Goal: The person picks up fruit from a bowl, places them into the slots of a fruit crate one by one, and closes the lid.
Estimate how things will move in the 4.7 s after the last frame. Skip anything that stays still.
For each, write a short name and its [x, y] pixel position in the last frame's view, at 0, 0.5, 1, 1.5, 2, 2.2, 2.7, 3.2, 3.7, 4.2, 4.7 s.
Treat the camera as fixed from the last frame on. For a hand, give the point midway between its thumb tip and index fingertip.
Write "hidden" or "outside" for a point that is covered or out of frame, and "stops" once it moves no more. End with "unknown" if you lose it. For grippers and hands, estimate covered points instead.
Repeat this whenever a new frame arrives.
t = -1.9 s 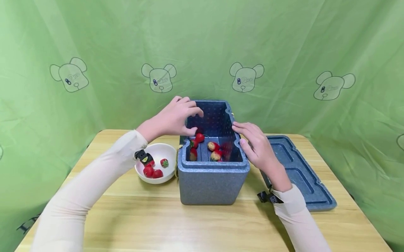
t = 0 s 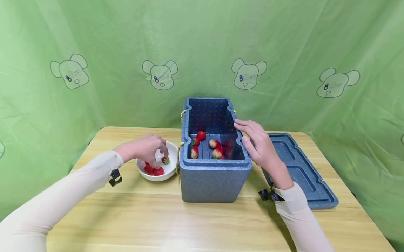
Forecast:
red strawberry: [159, 172] [161, 170] [163, 168] [164, 167] [163, 163] [162, 159] [161, 152] [163, 145] [166, 134] [168, 120] [178, 111]
left hand: [173, 162] [173, 168] [174, 168] [174, 168] [174, 165] [173, 161] [172, 154] [173, 146] [177, 135] [178, 122] [189, 112]

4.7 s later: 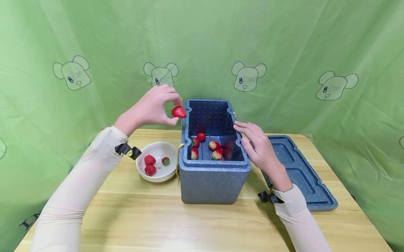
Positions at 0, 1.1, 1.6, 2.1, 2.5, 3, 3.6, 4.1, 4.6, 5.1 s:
red strawberry: [179, 112] [204, 116] [205, 123] [206, 155] stops
left hand: [189, 114] [213, 117] [215, 125] [214, 128] [213, 128] [208, 126] [193, 122] [183, 138] [181, 152] [177, 159]

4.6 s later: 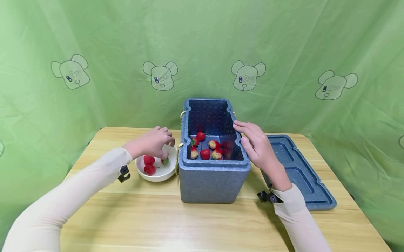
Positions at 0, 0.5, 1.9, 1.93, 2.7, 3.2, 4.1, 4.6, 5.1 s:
strawberry with green leafy cap: [165, 161] [165, 161] [165, 160] [165, 160] [163, 155] [163, 150] [165, 125] [176, 114] [189, 110]
left hand: [180, 151] [177, 158] [176, 162] [175, 162] [174, 159] [174, 152] [177, 127] [187, 115] [201, 110]

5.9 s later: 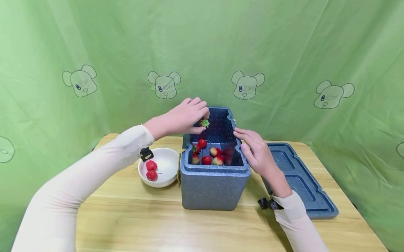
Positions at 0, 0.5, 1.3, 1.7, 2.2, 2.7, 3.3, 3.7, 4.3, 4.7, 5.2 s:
red cherry with stem: [151, 166] [151, 166] [151, 166] [151, 166] [151, 166] [151, 166] [151, 166] [151, 166] [157, 163] [157, 161] [158, 159]
left hand: [215, 124] [216, 130] [216, 130] [211, 126] [194, 123] [178, 141] [167, 159] [164, 162] [168, 163] stops

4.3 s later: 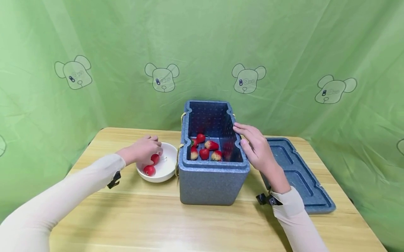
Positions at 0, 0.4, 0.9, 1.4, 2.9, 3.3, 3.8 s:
red cherry with stem: [155, 159] [155, 157] [156, 155] [155, 152] [167, 116] [183, 107] [199, 113]
left hand: [167, 159] [168, 159] [167, 157] [166, 154] [180, 117] [196, 108] [212, 116]

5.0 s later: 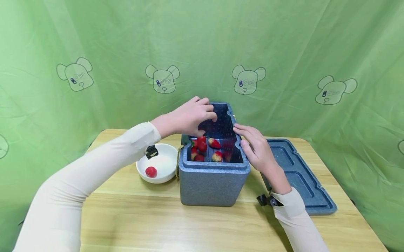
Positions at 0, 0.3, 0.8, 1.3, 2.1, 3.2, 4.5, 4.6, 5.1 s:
red cherry with stem: [151, 172] [151, 172] [151, 172] [151, 172] [151, 172] [151, 172] [155, 162] [156, 162] [157, 155]
left hand: [219, 127] [217, 127] [213, 126] [199, 120] [174, 141] [166, 164] [165, 165] [165, 164] [170, 157]

